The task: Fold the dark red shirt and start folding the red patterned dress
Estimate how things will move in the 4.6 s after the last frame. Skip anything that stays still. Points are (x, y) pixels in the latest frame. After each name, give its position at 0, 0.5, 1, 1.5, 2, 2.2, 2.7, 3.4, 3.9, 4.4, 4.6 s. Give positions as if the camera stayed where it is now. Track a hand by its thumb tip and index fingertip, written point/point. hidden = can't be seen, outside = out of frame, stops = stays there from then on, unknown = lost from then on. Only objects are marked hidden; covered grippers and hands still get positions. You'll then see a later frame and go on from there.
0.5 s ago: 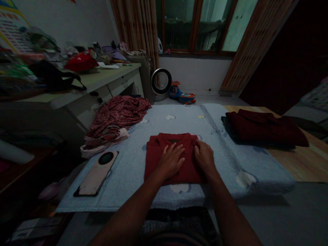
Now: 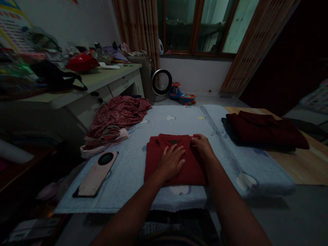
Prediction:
left hand: (184, 160)/(186, 151) (185, 160)/(186, 151) (185, 161)/(186, 151) (185, 161)/(186, 152) (185, 161)/(186, 152) (185, 161)/(186, 152) (185, 162)/(186, 152) (185, 136)/(188, 132) (186, 136)/(189, 134) stops

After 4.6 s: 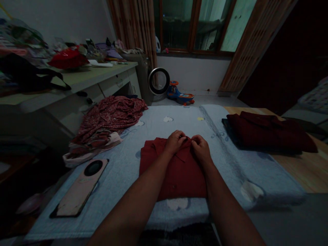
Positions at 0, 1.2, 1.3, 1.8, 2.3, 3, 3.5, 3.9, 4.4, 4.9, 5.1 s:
left hand: (185, 138)/(186, 139) (185, 139)/(188, 139) (185, 139)/(188, 139) (185, 140)/(186, 139) (184, 139)/(186, 137) (182, 140)/(185, 140) (160, 137)/(162, 133) (158, 142)/(155, 136) (156, 143)/(157, 136) (156, 142)/(155, 138) (155, 146)/(156, 136)
right hand: (192, 142)/(191, 141) (192, 142)/(191, 141) (192, 142)/(190, 141) (190, 143)/(187, 141) (188, 142)/(188, 142) (190, 143)/(189, 141) (183, 146)/(181, 142) (183, 144)/(179, 143) (168, 151)/(170, 141) stops

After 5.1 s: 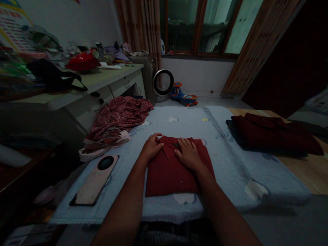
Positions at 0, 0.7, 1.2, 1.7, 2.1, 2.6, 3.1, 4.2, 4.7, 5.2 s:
left hand: (163, 144)/(163, 135) (160, 145)/(161, 144) (157, 143)/(158, 143) (172, 148)/(173, 142) (174, 150)/(173, 142) (177, 152)/(172, 142) (179, 162)/(181, 157) (187, 164)/(188, 153) stops
right hand: (175, 150)/(177, 140) (175, 150)/(177, 140) (175, 150)/(178, 140) (176, 149)/(178, 140) (183, 145)/(180, 137) (185, 159)/(181, 151) (185, 159)/(181, 150) (190, 165)/(193, 152) (196, 160)/(200, 150) (193, 157)/(193, 148)

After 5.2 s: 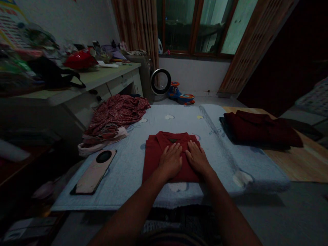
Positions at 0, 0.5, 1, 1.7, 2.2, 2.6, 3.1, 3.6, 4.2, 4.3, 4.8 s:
left hand: (181, 157)/(182, 147) (181, 157)/(182, 146) (181, 157)/(182, 147) (181, 157)/(183, 147) (181, 157)/(184, 150) (179, 156)/(180, 144) (177, 157)/(177, 140) (164, 145)/(157, 133) (154, 148)/(145, 138) (154, 150)/(145, 140) (156, 154)/(147, 144)
right hand: (187, 151)/(187, 143) (187, 147)/(190, 140) (187, 151)/(188, 144) (192, 147)/(193, 139) (193, 149)/(191, 142) (185, 149)/(180, 142) (181, 152)/(179, 144) (181, 152)/(179, 144) (181, 151)/(179, 144) (183, 151)/(181, 144) (174, 159)/(178, 160)

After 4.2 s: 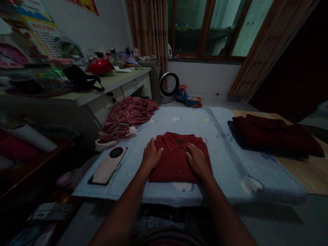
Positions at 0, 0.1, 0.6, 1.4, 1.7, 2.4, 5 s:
dark red collared shirt: (180, 158) (180, 158) (180, 158) (180, 158) (180, 159) (179, 158) (280, 127)
left hand: (162, 148)/(153, 138) (161, 150)/(153, 139) (163, 154)/(155, 144) (161, 153)/(154, 143) (161, 153)/(154, 144) (161, 150)/(162, 148) (265, 121)/(257, 112)
right hand: (187, 153)/(186, 146) (189, 153)/(187, 146) (181, 159)/(184, 161) (186, 157)/(182, 156) (187, 157)/(184, 154) (202, 157)/(206, 158) (309, 125)/(309, 121)

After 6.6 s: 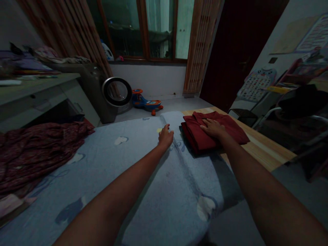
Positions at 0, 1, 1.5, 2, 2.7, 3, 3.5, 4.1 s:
red patterned dress: (41, 152) (41, 152) (41, 152) (41, 152) (44, 155) (46, 156) (69, 161) (84, 161)
left hand: (173, 132)/(171, 125) (106, 180)/(104, 171) (106, 181)/(104, 171) (106, 181)/(104, 171) (54, 182)/(52, 173) (66, 181)/(60, 171) (117, 193)/(116, 175) (53, 217)/(68, 195)
right hand: (199, 125)/(202, 119) (128, 166)/(129, 157) (128, 165)/(129, 159) (128, 165)/(128, 159) (128, 165)/(129, 159) (129, 164)/(129, 159) (131, 163)/(129, 157) (112, 183)/(110, 175)

